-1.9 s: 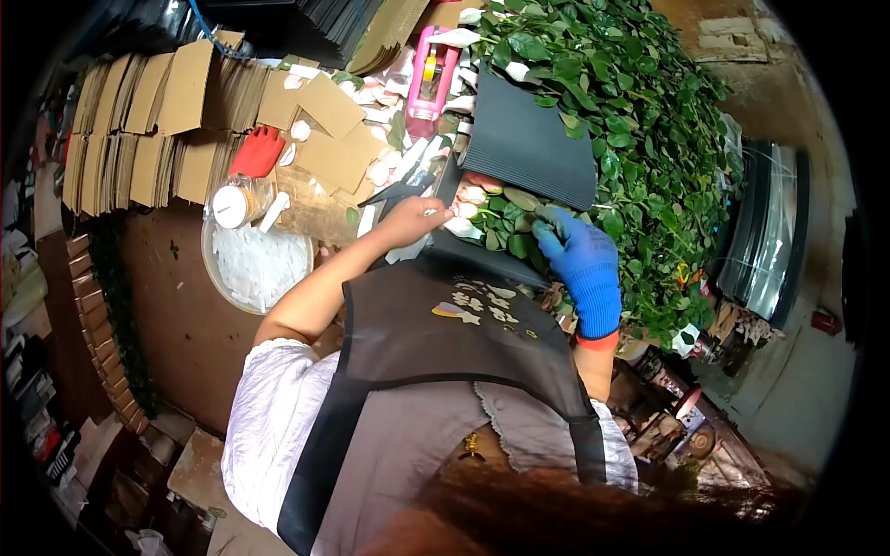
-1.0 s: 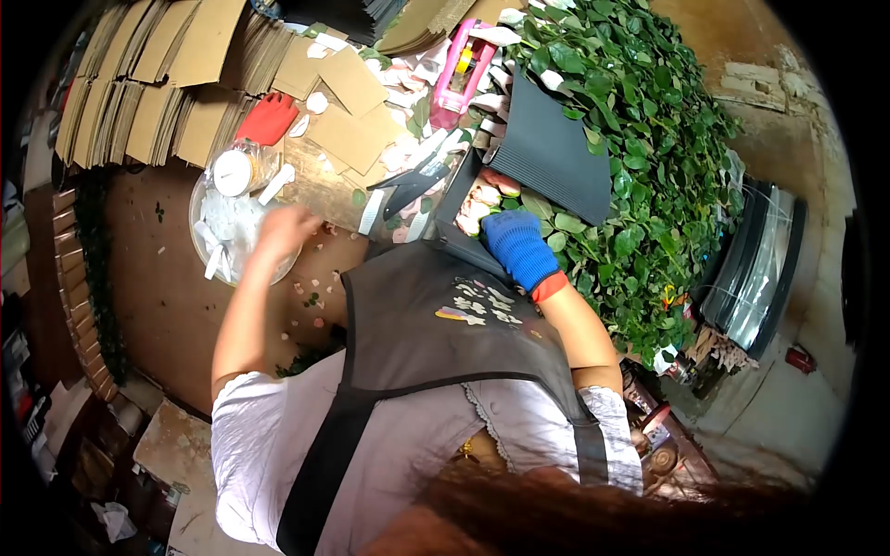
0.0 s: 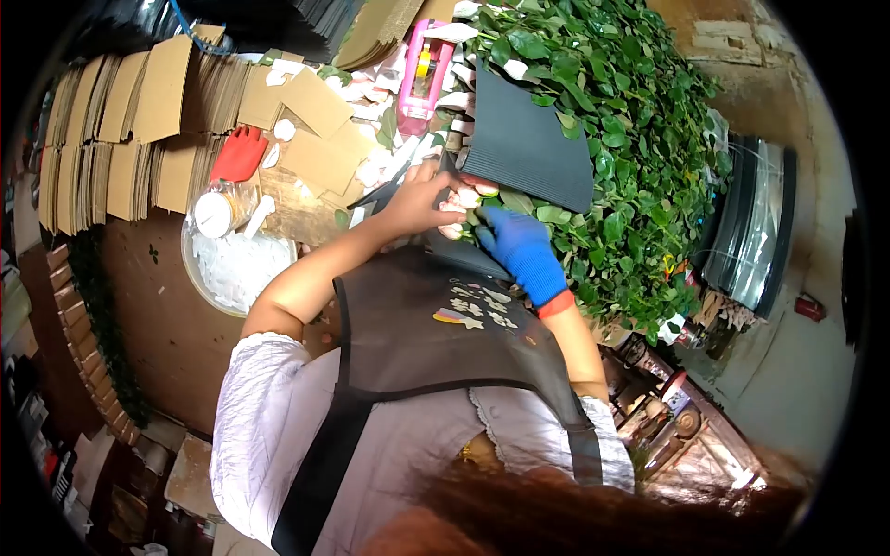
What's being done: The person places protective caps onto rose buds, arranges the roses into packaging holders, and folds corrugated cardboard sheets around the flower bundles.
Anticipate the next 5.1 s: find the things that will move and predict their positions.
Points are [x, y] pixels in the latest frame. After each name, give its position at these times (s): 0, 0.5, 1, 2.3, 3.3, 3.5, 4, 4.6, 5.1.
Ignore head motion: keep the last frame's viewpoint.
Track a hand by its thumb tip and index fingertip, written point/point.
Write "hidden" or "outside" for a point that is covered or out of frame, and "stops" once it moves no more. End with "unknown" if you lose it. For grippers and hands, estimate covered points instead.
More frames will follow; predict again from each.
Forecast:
pale pink rose: [467, 197] [464, 195] [469, 199] [482, 208] [482, 214] [475, 230] [610, 307] [758, 416] [669, 384]
left hand: [459, 221]/[456, 188] [458, 217]/[450, 179] [463, 208]/[462, 202] [474, 219]/[465, 204] [463, 214]/[469, 197] [475, 223]/[499, 205] [475, 209]/[492, 201] [489, 217]/[502, 204] [537, 228]/[541, 220]
right hand: [478, 225]/[484, 211] [477, 212]/[486, 203] [478, 212]/[486, 202] [488, 211]/[489, 198] [477, 232]/[482, 207] [479, 244]/[486, 219] [599, 314]/[605, 307] [755, 405]/[757, 380] [655, 390]/[667, 370]

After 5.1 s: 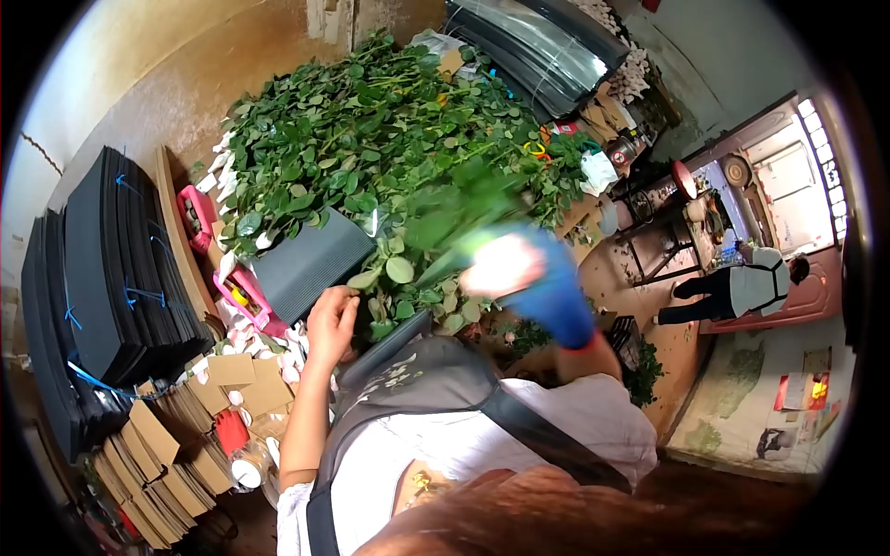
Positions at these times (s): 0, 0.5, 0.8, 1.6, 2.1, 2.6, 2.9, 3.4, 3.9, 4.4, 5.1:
pale pink rose: [502, 265] [733, 147] hidden hidden hidden hidden hidden hidden hidden hidden hidden
leafy pink rose: hidden hidden hidden hidden [250, 187] [248, 91] [302, 344] [331, 319] [329, 312] [333, 317] [331, 320]
white mesh bud cap: hidden hidden hidden hidden hidden [243, 95] [299, 353] [332, 319] [302, 341] [275, 360] [257, 360]
left hand: [356, 303]/[353, 296] [343, 321]/[335, 309] [344, 325]/[332, 317] [347, 328]/[332, 314] [334, 320]/[332, 317] [337, 322]/[334, 316] [340, 322]/[336, 317] [339, 322]/[336, 314] [316, 319]/[315, 325] [264, 367]/[275, 365] [333, 339]/[309, 324]
right hand: [485, 292]/[470, 269] [726, 166]/[740, 153] [465, 234]/[457, 213] [464, 252]/[458, 239] [330, 152]/[316, 144] [432, 63]/[426, 53] [463, 192]/[448, 183] [366, 320]/[348, 297] [348, 295]/[351, 280] [350, 297]/[349, 280] [369, 331]/[373, 324]

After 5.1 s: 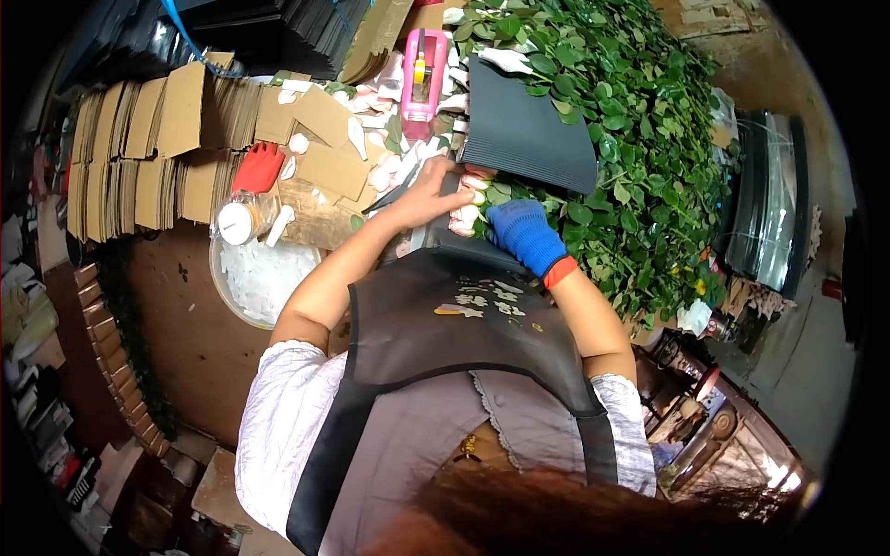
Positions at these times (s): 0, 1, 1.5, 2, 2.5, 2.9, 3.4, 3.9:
left hand: [470, 203]/[456, 165] [475, 220]/[462, 160] [473, 211]/[463, 161] [474, 198]/[465, 159] [476, 190]/[471, 168] [474, 189]/[464, 170] [467, 214]/[456, 194] [468, 214]/[468, 198]
right hand: [494, 227]/[499, 225] [493, 220]/[497, 216] [483, 206]/[493, 199] [488, 192]/[500, 180] [503, 196]/[500, 173] [498, 198]/[495, 177] [484, 209]/[494, 198] [486, 208]/[492, 194]

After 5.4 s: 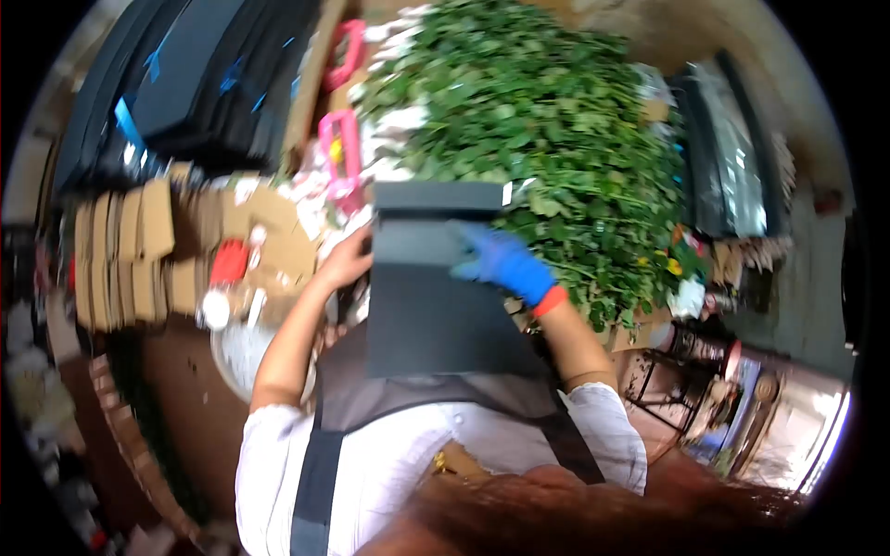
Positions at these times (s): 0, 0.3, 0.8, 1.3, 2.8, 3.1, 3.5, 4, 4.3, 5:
dark corrugated sheet: [438, 271] [444, 259] [446, 247] [450, 237] stops
brown cardboard rectangle: [288, 254] [288, 254] [288, 254] [288, 254] [413, 251] [411, 248] stops
bunch of capped roses: hidden hidden hidden hidden hidden hidden [511, 11] [492, 25] outside [531, 107]
left hand: [379, 255]/[377, 235] [432, 275]/[436, 229] [411, 271]/[445, 233] [432, 268]/[443, 234] [383, 260]/[392, 233] [409, 265]/[404, 261] [398, 271]/[412, 255] [388, 271]/[402, 256] [393, 266]/[407, 255] [406, 266]/[411, 257]
right hand: [457, 273]/[455, 226] [447, 272]/[443, 241] [422, 297]/[418, 282] [319, 258]/[312, 242] [431, 258]/[439, 262] [427, 260]/[433, 253] [519, 37]/[523, 5] [511, 25]/[503, 17] [555, 5]/outside [525, 179]/[518, 143]

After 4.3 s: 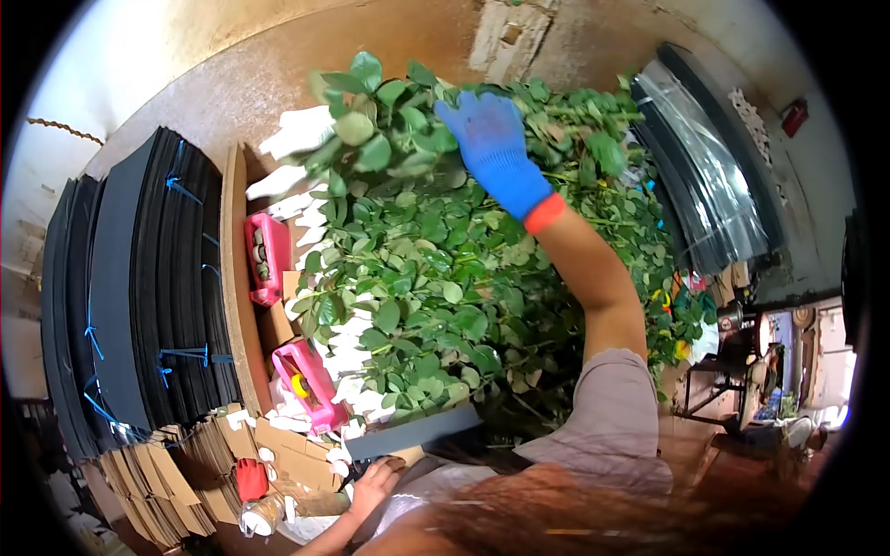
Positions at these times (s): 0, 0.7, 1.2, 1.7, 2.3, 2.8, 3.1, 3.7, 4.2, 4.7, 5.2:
bunch of capped roses: [424, 128] [475, 311] [475, 311] hidden hidden hidden hidden hidden hidden hidden hidden
bunch of capped roses: hidden [449, 202] [426, 174] [446, 259] [463, 291] [452, 272] stops
leafy rose with capped bud: hidden hidden hidden hidden hidden [350, 387] [320, 453] [409, 487] stops
leafy rose with capped bud: hidden hidden hidden hidden hidden hidden hidden [351, 396] [380, 479] [406, 490] [408, 484]
leafy rose with capped bud: hidden hidden hidden hidden hidden hidden hidden hidden hidden [347, 360] [343, 337]
left hand: [394, 481]/[403, 469] [405, 486]/[406, 479] [403, 480]/[405, 472] [405, 483]/[405, 476] [409, 484]/[409, 477] [407, 484]/[409, 477] [418, 495]/[409, 469] [418, 501]/[412, 484] [418, 504]/[413, 490] [415, 500]/[407, 468] [411, 492]/[411, 480]
right hand: [464, 122]/[444, 106] [492, 393]/[473, 360] [458, 185]/[438, 167] [515, 230]/[502, 185] [528, 306]/[518, 287] [602, 339]/[590, 319] [622, 426]/[606, 428] [555, 405]/[548, 393] [572, 401]/[554, 383] [558, 448]/[537, 441] [574, 318]/[567, 297]

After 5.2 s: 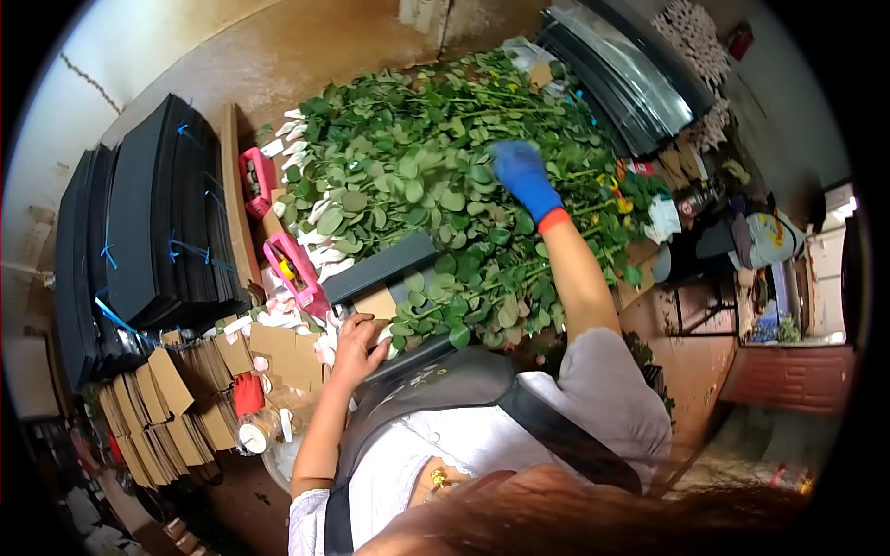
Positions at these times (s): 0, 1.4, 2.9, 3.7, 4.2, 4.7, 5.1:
leafy rose with capped bud: [320, 213] [380, 320] hidden hidden [375, 318] [375, 318] [368, 321]
leafy rose with capped bud: hidden [319, 260] [365, 316] [371, 292] [381, 293] stops
white mesh bud cap: hidden [311, 262] [359, 319] [360, 299] [323, 330] hidden hidden
left hand: [387, 341]/[385, 325] [385, 323]/[380, 311] [381, 312]/[368, 301] [372, 305]/[358, 303] [330, 331]/[329, 335] [340, 314]/[351, 324] [355, 333]/[344, 344]
right hand: [501, 164]/[492, 150] [510, 188]/[492, 179] [530, 247]/[513, 234] [407, 285]/[414, 274] [410, 289]/[414, 275] [407, 290]/[409, 276] [408, 305]/[410, 275]

